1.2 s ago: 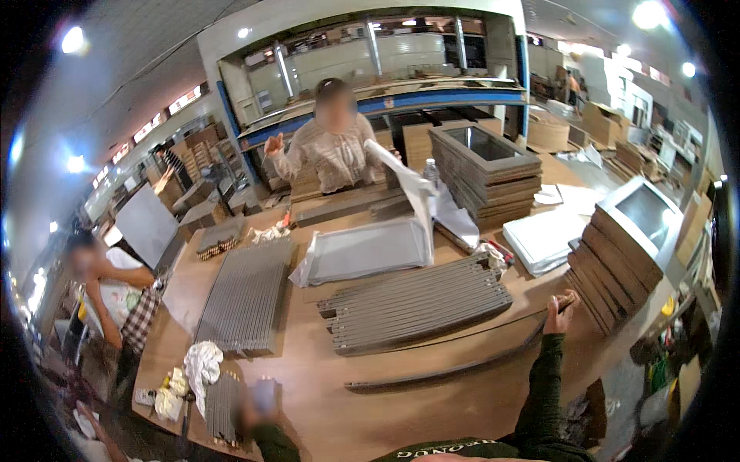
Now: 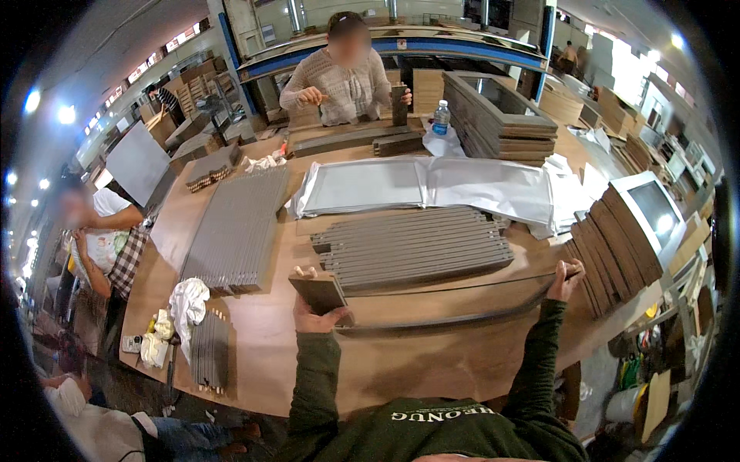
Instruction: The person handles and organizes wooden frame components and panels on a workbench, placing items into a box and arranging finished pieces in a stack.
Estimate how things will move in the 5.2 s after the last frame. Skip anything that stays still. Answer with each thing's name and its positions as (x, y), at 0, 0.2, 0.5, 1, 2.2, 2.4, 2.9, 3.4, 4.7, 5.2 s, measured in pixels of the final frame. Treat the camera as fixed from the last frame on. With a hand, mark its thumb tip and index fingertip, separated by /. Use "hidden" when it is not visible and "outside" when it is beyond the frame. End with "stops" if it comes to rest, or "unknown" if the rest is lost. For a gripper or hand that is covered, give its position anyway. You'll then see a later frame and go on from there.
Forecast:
short grey-brown frame rail with dowels: (318, 291) (320, 292) (328, 307) (326, 308) (333, 316) stops
long grey-brown frame rail: (425, 277) (425, 277) (425, 277) (425, 277) (425, 277) (425, 277) (425, 277) (425, 277) (439, 289) (408, 179)
left hand: (345, 306)/(319, 279) (349, 308)/(321, 280) (311, 300)/(324, 291) (319, 312)/(325, 299) (320, 317)/(304, 302) (272, 317)/(258, 310) (255, 363)/(233, 357) (250, 355)/(219, 347) (353, 313)/(359, 289) (287, 282)/(269, 251)
right hand: (561, 263)/(573, 259) (562, 261)/(572, 259) (563, 261)/(573, 258) (563, 260)/(573, 256) (556, 263)/(570, 258) (553, 264)/(567, 261) (554, 253)/(569, 249) (563, 264)/(575, 258) (557, 293)/(572, 286) (563, 272)/(571, 266)

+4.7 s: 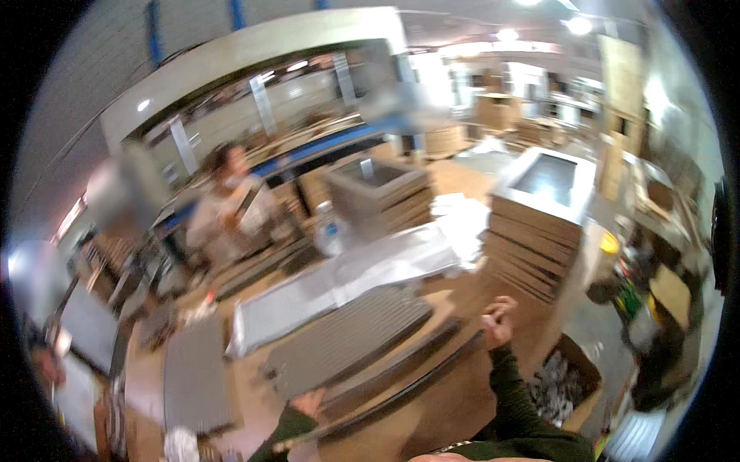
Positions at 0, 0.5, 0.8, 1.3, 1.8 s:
long grey-brown frame rail: (387, 364) (280, 306) (333, 324) (395, 324) (392, 340)
left hand: (325, 414)/(321, 392) (241, 406)/(216, 386) (249, 413)/(229, 391) (270, 406)/(256, 377) (269, 415)/(255, 387)
right hand: (485, 315)/(497, 301) (487, 293)/(492, 283) (477, 299)/(488, 277) (450, 308)/(472, 283) (448, 309)/(468, 282)

